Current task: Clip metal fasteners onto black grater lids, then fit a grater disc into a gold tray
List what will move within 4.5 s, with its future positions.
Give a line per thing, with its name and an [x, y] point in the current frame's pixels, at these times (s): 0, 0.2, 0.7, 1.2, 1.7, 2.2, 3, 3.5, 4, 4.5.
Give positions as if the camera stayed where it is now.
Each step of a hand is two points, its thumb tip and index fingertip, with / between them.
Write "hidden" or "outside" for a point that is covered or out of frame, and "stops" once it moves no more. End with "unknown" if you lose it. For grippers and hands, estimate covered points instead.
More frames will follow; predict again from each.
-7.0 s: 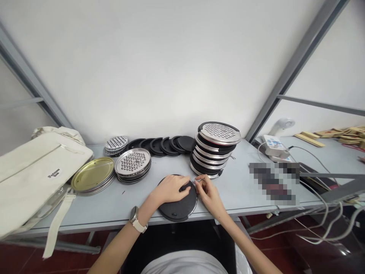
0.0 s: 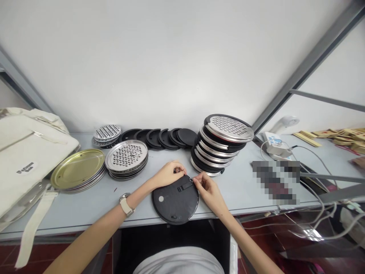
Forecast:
left hand: [183, 173]/[186, 176] [184, 173]/[187, 175] [188, 170]/[184, 177] [185, 170]/[184, 173] [188, 176]/[187, 178] [189, 188]/[177, 185] stops
right hand: [194, 178]/[196, 184] [194, 178]/[195, 184] [195, 179]/[196, 184] [195, 179]/[196, 183] [195, 180]/[192, 178] [194, 180]/[190, 179] [194, 184]/[191, 181] stops

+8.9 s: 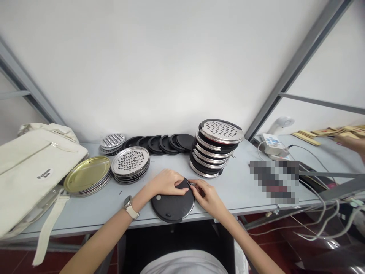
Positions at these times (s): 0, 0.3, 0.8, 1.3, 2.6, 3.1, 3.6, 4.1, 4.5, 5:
left hand: [186, 190]/[175, 187] [186, 190]/[175, 187] [186, 190]/[175, 187] [187, 190]/[175, 187] [180, 183]/[180, 183] [181, 181]/[182, 182] [186, 191]/[180, 186] [186, 190]/[178, 188] [186, 188]/[177, 187] [183, 184]/[175, 184]
right hand: [192, 187]/[188, 182] [193, 187]/[188, 183] [193, 188]/[189, 184] [192, 188]/[189, 184] [193, 186]/[193, 189] [194, 184]/[194, 190] [192, 182]/[195, 190] [193, 183]/[195, 190] [193, 183]/[197, 191] [193, 183]/[199, 191]

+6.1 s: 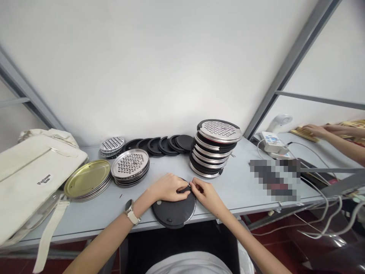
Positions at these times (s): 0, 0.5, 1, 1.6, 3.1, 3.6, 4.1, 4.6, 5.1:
round black grater lid: [173, 202] [172, 195] stops
left hand: [187, 193]/[178, 193] [187, 188]/[178, 186] [186, 186]/[186, 183] stops

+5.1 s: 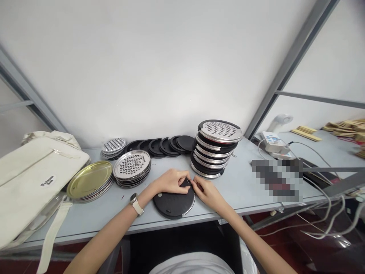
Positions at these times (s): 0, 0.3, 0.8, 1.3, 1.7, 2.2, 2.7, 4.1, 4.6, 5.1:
left hand: [187, 188]/[188, 183] [186, 188]/[187, 184] [185, 181]/[188, 182] [184, 179]/[179, 179] [187, 191]/[180, 188] [188, 189]/[181, 188] [189, 193]/[182, 191] [189, 186]/[189, 181] [190, 186]/[187, 184] [190, 186]/[186, 185]

